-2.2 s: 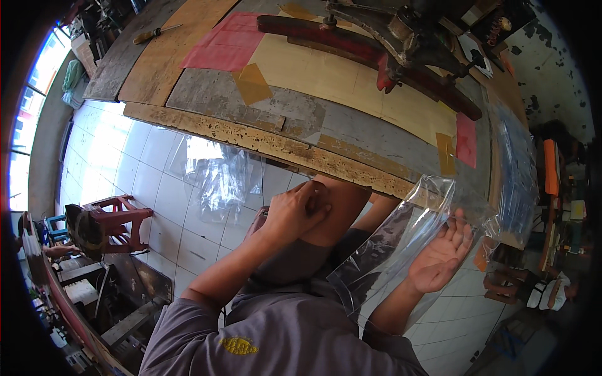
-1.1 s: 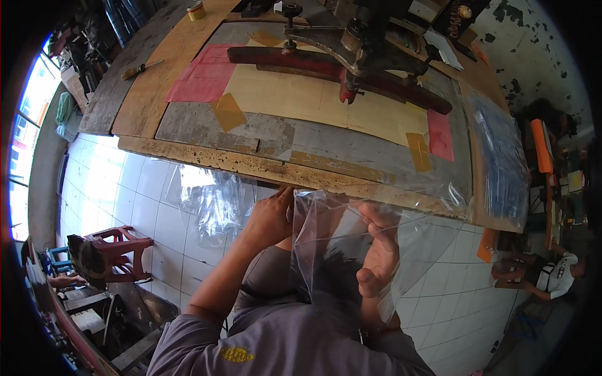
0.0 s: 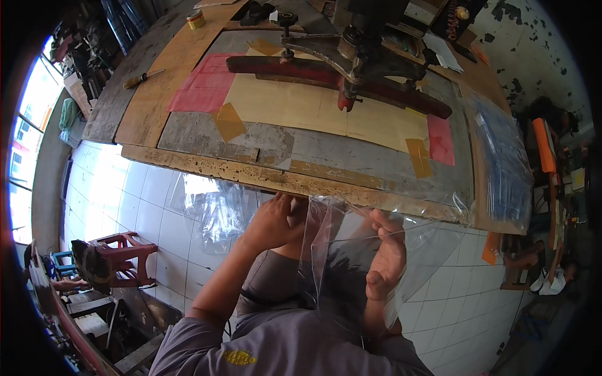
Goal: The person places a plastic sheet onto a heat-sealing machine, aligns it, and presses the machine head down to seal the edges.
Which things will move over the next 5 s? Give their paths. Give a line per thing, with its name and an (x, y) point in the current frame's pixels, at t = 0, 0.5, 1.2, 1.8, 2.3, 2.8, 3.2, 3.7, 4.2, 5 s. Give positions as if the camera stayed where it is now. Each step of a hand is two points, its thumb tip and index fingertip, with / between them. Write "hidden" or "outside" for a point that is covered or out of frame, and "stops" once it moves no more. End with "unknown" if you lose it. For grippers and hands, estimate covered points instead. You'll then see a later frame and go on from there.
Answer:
clear plastic bag: (374, 254) (378, 255) (379, 258) (386, 259) (385, 261) (388, 261) (398, 254) (409, 261) stops
left hand: (303, 218)/(298, 200) (303, 219)/(298, 207) (302, 213)/(295, 199) (298, 227)/(292, 212) (305, 217)/(299, 197) (307, 216)/(296, 196) (301, 232)/(302, 216) (359, 270)/(363, 179) (356, 290)/(360, 182) (362, 290)/(362, 193)
right hand: (366, 281)/(381, 228) (371, 279)/(382, 231) (369, 280)/(381, 231) (372, 277)/(387, 231) (370, 277)/(386, 231) (379, 283)/(391, 227) (401, 275)/(407, 215) (383, 276)/(357, 226) (343, 277)/(334, 225) (335, 276)/(365, 226)

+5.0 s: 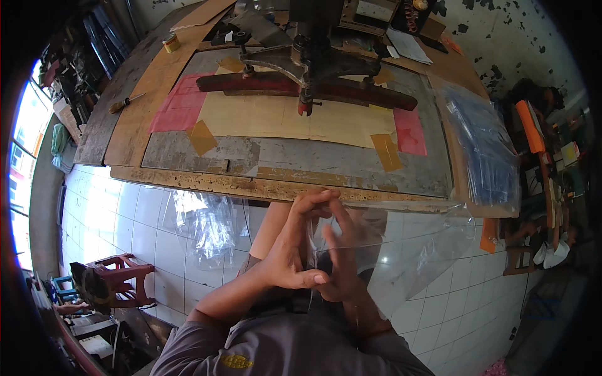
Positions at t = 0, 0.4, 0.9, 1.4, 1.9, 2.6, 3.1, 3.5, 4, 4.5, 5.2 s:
clear plastic bag: (378, 254) (377, 252) (370, 247) (370, 249) (370, 252) (372, 263) (349, 287) (357, 286) (364, 276) (354, 278) (344, 275)
left hand: (329, 285)/(324, 190) (324, 280)/(320, 192) (322, 287)/(319, 192) (325, 290)/(321, 197) (325, 284)/(322, 211) (263, 244)/(276, 223) (324, 348)/(362, 237) (351, 331)/(367, 233) (349, 326)/(346, 221) (341, 316)/(349, 213) (352, 290)/(363, 207)
right hand: (306, 273)/(326, 221) (305, 277)/(352, 209) (299, 277)/(308, 223) (306, 276)/(300, 243) (301, 276)/(320, 224) (371, 301)/(403, 242) (337, 319)/(315, 273) (336, 307)/(339, 253) (326, 306)/(346, 261) (347, 318)/(331, 272) (341, 293)/(335, 241)

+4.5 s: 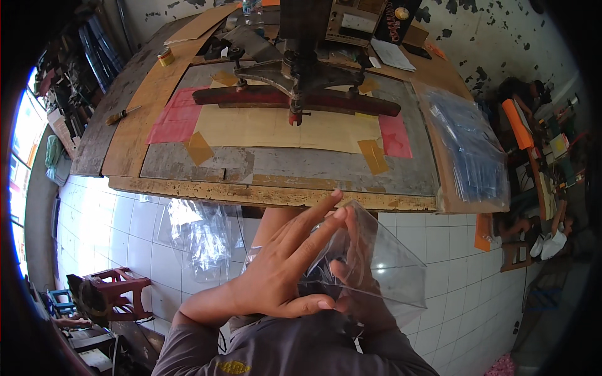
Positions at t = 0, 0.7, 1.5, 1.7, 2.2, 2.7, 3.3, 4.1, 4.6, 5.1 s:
clear plastic bag: (348, 268) (339, 267) (340, 265) (341, 264) (343, 265) (343, 267) (341, 267) (348, 248) (344, 255) (312, 220)
left hand: (339, 305)/(340, 208) (347, 281)/(352, 204) (337, 243)/(344, 185) (337, 244)/(342, 187) (329, 245)/(351, 193) (325, 243)/(354, 198) (324, 240)/(346, 199) (285, 247)/(282, 234) (274, 240)/(267, 237) (188, 223)/(182, 220)
right hand: (345, 309)/(326, 263) (337, 286)/(328, 235) (345, 266)/(326, 213) (356, 263)/(336, 213) (358, 263)/(335, 218) (361, 260)/(332, 210) (348, 255)/(333, 217) (422, 238)/(425, 186) (429, 238)/(435, 189) (320, 305)/(314, 280)

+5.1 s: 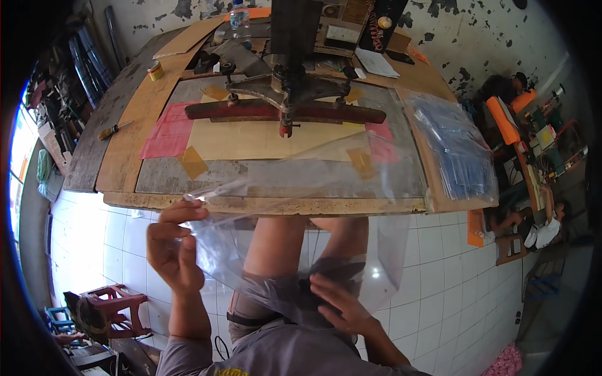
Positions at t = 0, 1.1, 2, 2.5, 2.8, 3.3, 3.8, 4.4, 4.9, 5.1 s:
clear plastic bag: (306, 226) (289, 266) (293, 276) (289, 112) (295, 119) (306, 112) (303, 112) (321, 117) (331, 121) (334, 120)
left hand: (189, 235)/(182, 233) (203, 222)/(195, 222) (216, 192)/(213, 201) (207, 136)/(215, 133) (222, 178)/(210, 146) (234, 173)/(226, 146) (229, 186)/(223, 167) (291, 220)/(291, 206) (287, 212)/(291, 202) (292, 218)/(297, 213)
right hand: (319, 309)/(311, 285) (363, 241)/(358, 221) (366, 188)/(360, 196) (355, 145)/(354, 143) (381, 145)/(378, 136) (374, 180)/(362, 154) (367, 180)/(369, 160) (314, 226)/(311, 220) (329, 223)/(337, 225) (333, 226)/(341, 229)

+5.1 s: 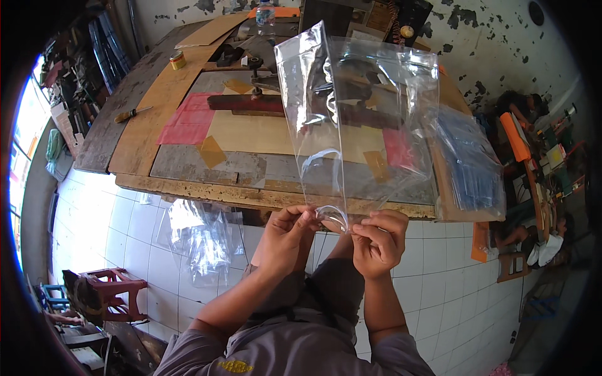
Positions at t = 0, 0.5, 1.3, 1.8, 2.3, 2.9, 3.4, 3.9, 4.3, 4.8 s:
clear plastic bag: (357, 122) (377, 118) (325, 109) (324, 116) (323, 116) (325, 138) (325, 146) (313, 230) (314, 236) (313, 237)
left hand: (308, 214)/(313, 210) (286, 182)/(290, 180) (254, 161)/(251, 162) (252, 191)/(247, 176) (249, 188)/(245, 175) (250, 190)/(247, 180) (266, 186)/(265, 143) (254, 186)/(262, 178) (254, 195)/(262, 177) (259, 205)/(261, 179)
right hand: (349, 225)/(357, 227) (326, 233)/(325, 228) (397, 200)/(421, 186) (381, 199)/(386, 190) (382, 201)/(387, 190) (375, 202)/(379, 190) (375, 193)/(378, 158) (376, 195)/(372, 189) (381, 199)/(372, 189) (376, 197)/(374, 187)

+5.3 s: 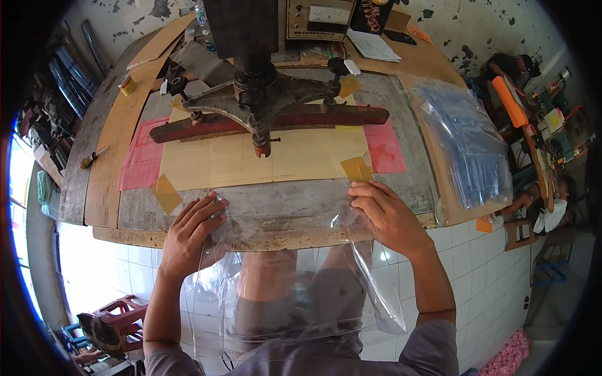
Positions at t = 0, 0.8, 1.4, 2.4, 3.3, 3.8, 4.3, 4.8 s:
clear plastic bag: (290, 271) (279, 233) (274, 220) (272, 217) (271, 214) (279, 219) (273, 216) (272, 217)
left hand: (227, 243)/(220, 218) (200, 193)/(203, 181) (203, 175)/(208, 161) (202, 172)/(206, 157) (207, 167)/(207, 155) (216, 184)/(235, 148) (226, 192)/(232, 146) (212, 172)/(224, 148)
right hand: (362, 214)/(357, 206) (351, 166)/(341, 156) (344, 158)/(332, 145) (347, 155)/(332, 144) (348, 157)/(340, 143) (346, 164)/(318, 147) (341, 158)/(317, 142) (336, 167)/(325, 148)

